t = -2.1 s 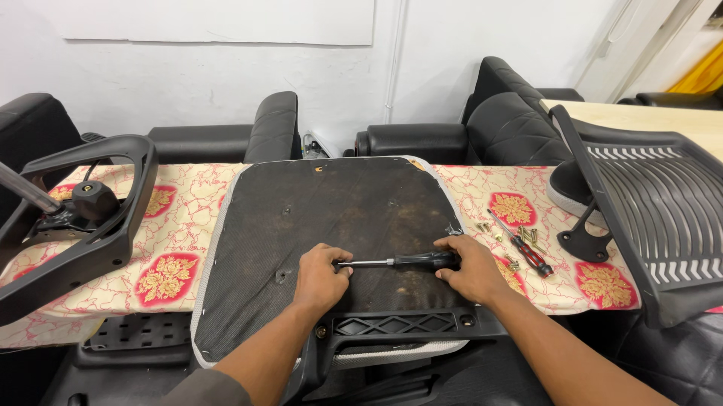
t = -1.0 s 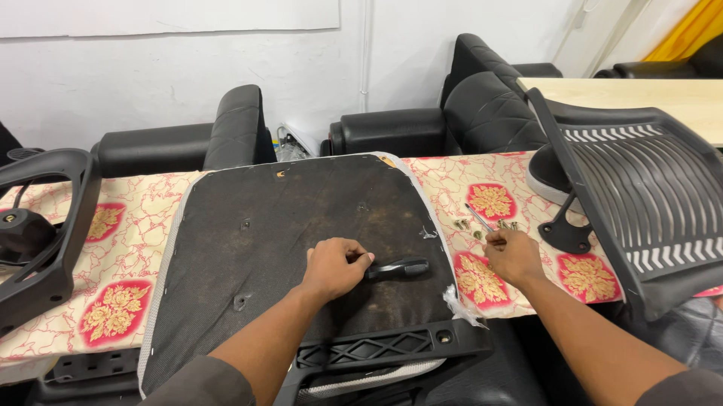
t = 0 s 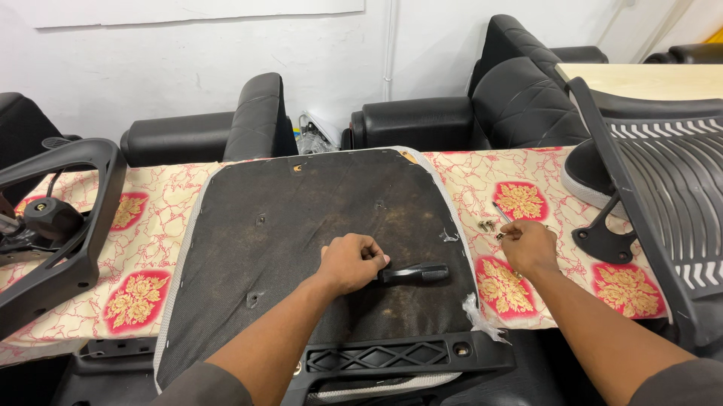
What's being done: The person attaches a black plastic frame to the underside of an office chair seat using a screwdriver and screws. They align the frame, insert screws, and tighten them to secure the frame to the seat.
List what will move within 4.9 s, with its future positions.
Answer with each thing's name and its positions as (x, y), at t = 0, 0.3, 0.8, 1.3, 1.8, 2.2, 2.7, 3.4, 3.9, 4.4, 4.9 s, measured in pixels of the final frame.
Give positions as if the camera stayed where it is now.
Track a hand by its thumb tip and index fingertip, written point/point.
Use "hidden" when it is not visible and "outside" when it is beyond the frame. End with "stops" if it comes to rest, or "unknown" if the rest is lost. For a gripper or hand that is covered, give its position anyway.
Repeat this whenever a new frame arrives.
brass screw: hidden hidden hidden hidden hidden hidden (489, 241) (495, 292) (468, 346) (469, 351) (468, 356)
left hand: (385, 260)/(380, 266) (384, 259)/(385, 258) (387, 273)/(382, 269) (389, 260)/(377, 267) (387, 256)/(373, 269) (389, 258)/(377, 264) (388, 273)/(386, 273) (427, 350)/(427, 333) (430, 352)/(421, 333) stops
right hand: (508, 237)/(504, 230) (501, 233)/(495, 225) (497, 261)/(497, 252) (479, 241)/(479, 233) (460, 233)/(465, 232) (475, 241)/(473, 232) (481, 245)/(483, 243) (474, 305)/(469, 293) (473, 342)/(467, 330) (477, 347)/(465, 337) (472, 350)/(466, 343)

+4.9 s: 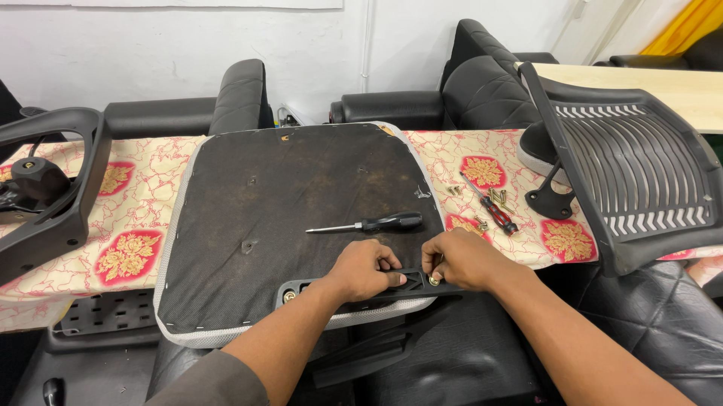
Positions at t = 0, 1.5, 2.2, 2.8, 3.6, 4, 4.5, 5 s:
black-handled screwdriver: (369, 224) (369, 224) (371, 225) (435, 200) (455, 220) stops
left hand: (402, 283)/(395, 272) (403, 281)/(396, 271) (401, 283)/(395, 271) (402, 260)/(383, 249) (435, 280)/(435, 272) (435, 283)/(431, 280) stops
right hand: (437, 277)/(432, 272) (426, 273)/(444, 273) (406, 242)/(400, 219) (443, 192)/(445, 176) (459, 192)/(458, 182) (458, 193)/(461, 183) (454, 198)/(471, 191) (461, 207)/(471, 201)

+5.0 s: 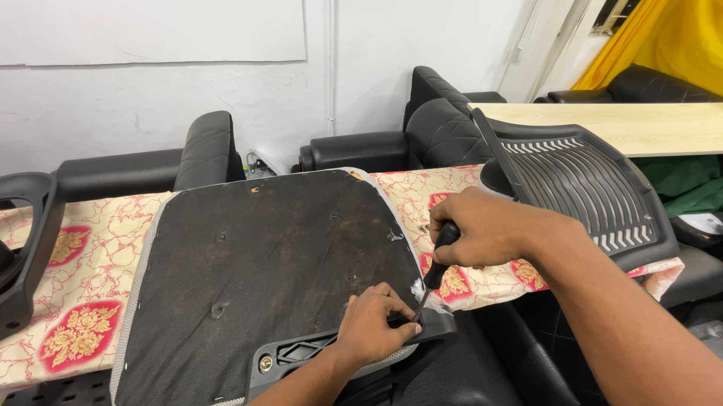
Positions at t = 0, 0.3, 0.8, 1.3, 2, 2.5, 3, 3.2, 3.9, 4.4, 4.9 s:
right hand: (435, 257)/(444, 248) (434, 254)/(443, 247) (434, 257)/(446, 245) (436, 261)/(454, 256) (439, 262)/(454, 256) (435, 260)/(449, 252) (433, 259)/(441, 247) (439, 240)/(470, 258) (438, 263)/(442, 251) (446, 268)/(453, 247) (446, 267)/(454, 255)

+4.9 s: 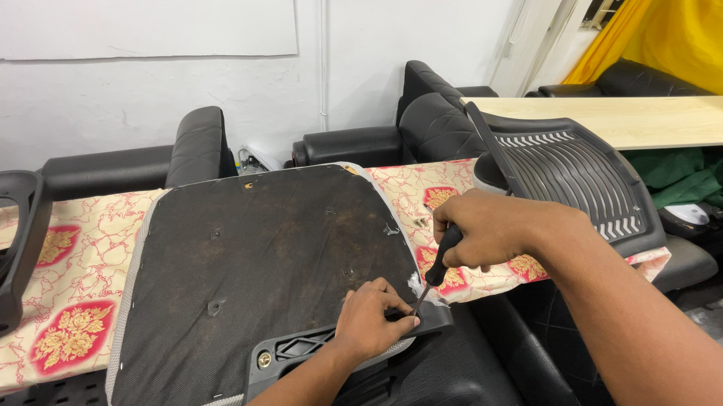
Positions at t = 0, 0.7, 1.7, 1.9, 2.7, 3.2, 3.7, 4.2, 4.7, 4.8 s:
right hand: (443, 261)/(450, 249) (452, 243)/(471, 254) (441, 261)/(445, 242) (441, 258)/(457, 251) (435, 244)/(468, 259) (436, 250)/(462, 259) stops

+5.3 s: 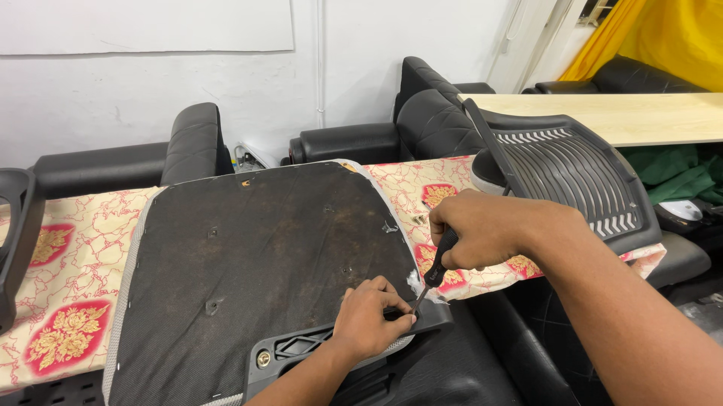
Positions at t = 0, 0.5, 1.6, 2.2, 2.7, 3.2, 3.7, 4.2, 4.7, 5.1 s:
right hand: (446, 266)/(450, 246) (434, 244)/(459, 252) (446, 261)/(453, 248) (435, 248)/(460, 253) (443, 241)/(468, 250) (442, 248)/(467, 256) (440, 241)/(468, 257) (444, 246)/(471, 260) (434, 247)/(460, 255) (440, 254)/(454, 247)

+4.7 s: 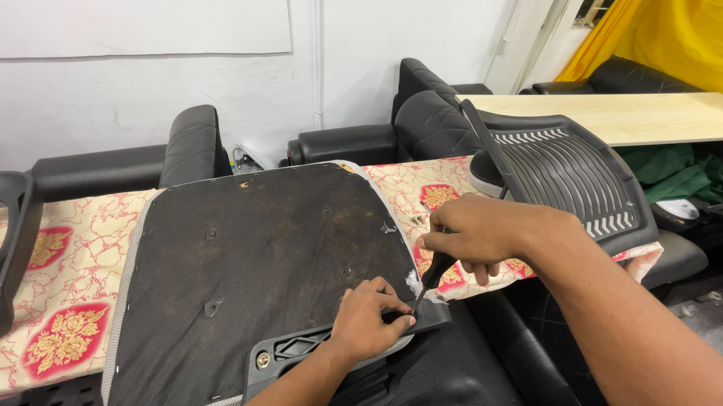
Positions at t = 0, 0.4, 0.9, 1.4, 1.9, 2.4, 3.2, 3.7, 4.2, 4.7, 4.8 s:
right hand: (430, 244)/(456, 252) (436, 251)/(450, 244) (444, 269)/(446, 246) (440, 266)/(461, 262) (447, 266)/(455, 254) (444, 270)/(452, 257) (438, 259)/(472, 272) (445, 265)/(457, 258) (436, 244)/(479, 266) (437, 268)/(456, 263) (432, 262)/(458, 264)

